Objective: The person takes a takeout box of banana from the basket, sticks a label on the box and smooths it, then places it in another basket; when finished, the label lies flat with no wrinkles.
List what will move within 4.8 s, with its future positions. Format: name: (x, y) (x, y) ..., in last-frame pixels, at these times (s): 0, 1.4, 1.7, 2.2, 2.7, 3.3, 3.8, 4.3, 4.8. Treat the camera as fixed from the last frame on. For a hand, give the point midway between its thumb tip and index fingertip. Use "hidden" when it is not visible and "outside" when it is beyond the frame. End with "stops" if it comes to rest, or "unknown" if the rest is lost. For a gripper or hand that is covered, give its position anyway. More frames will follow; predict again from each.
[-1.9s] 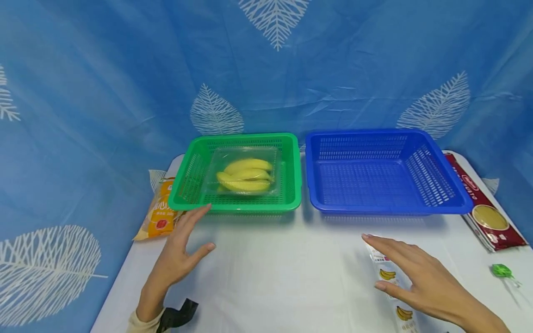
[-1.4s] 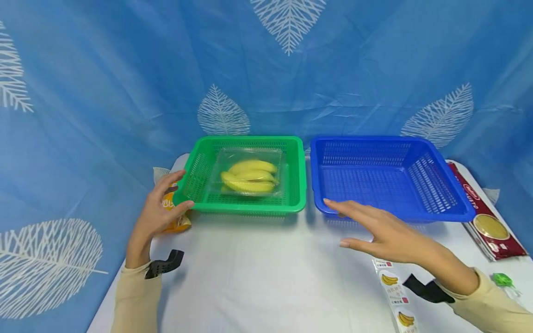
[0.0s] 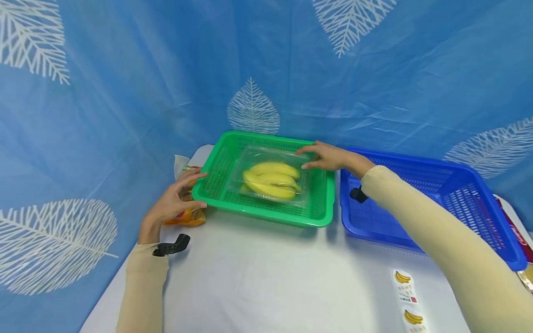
clear plastic box of bananas: (271, 177) (272, 175) (271, 175) (274, 173) (283, 170) (292, 176) (316, 197) (342, 241) (351, 274)
right hand: (299, 161) (302, 154) (302, 154) (306, 152) (317, 149) (332, 151) (360, 171) (396, 214) (408, 249)

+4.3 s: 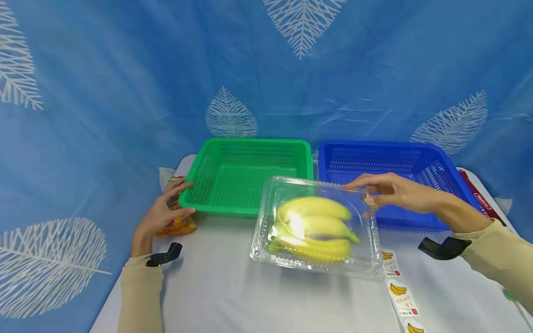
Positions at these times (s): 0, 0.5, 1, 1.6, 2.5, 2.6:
clear plastic box of bananas: (316, 227) (326, 256) (325, 281) (323, 277) stops
right hand: (360, 195) (372, 226) (367, 251) (362, 251) (357, 246) (357, 245)

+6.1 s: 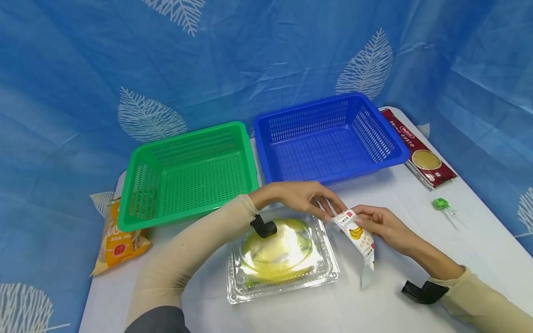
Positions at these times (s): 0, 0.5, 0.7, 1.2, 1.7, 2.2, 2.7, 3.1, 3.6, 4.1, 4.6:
white banana sticker label: (344, 219) (338, 219) (339, 218) (339, 220) (341, 227) (343, 224) (340, 230) (339, 227) (328, 216) (293, 199) (267, 202)
backing strip of banana stickers: (361, 239) (363, 241) (365, 241) (364, 242) (365, 243) (366, 243) (368, 246) (367, 244) (367, 243) (365, 236) (368, 228)
left hand: (342, 218) (344, 215) (347, 218) (347, 222) (344, 224) (343, 225) (341, 228) (339, 224) (328, 215) (284, 202) (250, 208)
right hand: (353, 221) (353, 223) (355, 224) (355, 225) (355, 227) (356, 225) (356, 228) (356, 228) (357, 227) (362, 222) (365, 213)

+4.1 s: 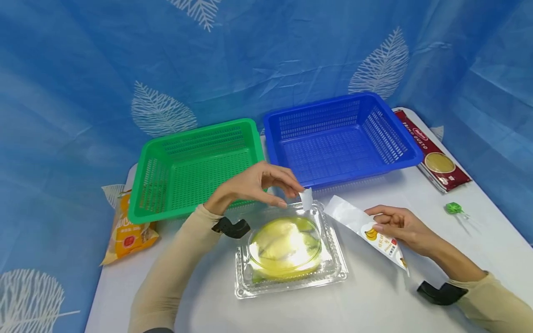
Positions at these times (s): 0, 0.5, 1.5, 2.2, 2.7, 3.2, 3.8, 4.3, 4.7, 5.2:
white banana sticker label: (306, 198) (280, 201) (288, 245) (282, 243) (287, 243) (292, 244) (293, 242) (289, 245) (289, 243) (290, 240)
backing strip of banana stickers: (376, 238) (379, 229) (372, 232) stops
left hand: (296, 201) (262, 206) (275, 247) (276, 246) (281, 254) (294, 247) (296, 239) (291, 244) (289, 242) (267, 229)
right hand: (374, 223) (376, 214) (369, 215) (369, 216) (368, 216) (368, 216) (368, 215) (370, 212) stops

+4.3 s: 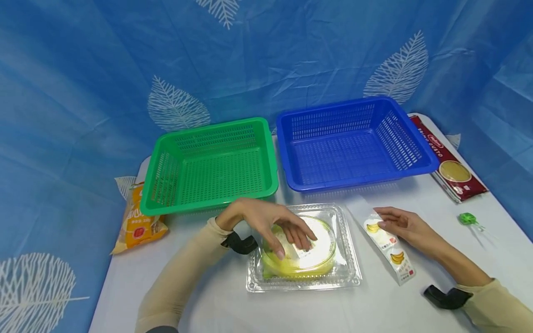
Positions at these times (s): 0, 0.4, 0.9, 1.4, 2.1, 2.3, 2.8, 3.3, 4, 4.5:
clear plastic box of bananas: (302, 247) (302, 247) (302, 247) (302, 247) (302, 247) (302, 247) (309, 253) (321, 259) (354, 166) hidden
white banana sticker label: (299, 246) (299, 244) (300, 241) (300, 241) (300, 241) (300, 241) (308, 246) (318, 252) (349, 157) hidden
left hand: (302, 245) (300, 244) (278, 229) (264, 224) (255, 230) (263, 228) (272, 237) (280, 240) (306, 149) unknown
right hand: (381, 218) (379, 216) (378, 215) (378, 214) (407, 185) (419, 174) (434, 164) (429, 162) (428, 162) unknown

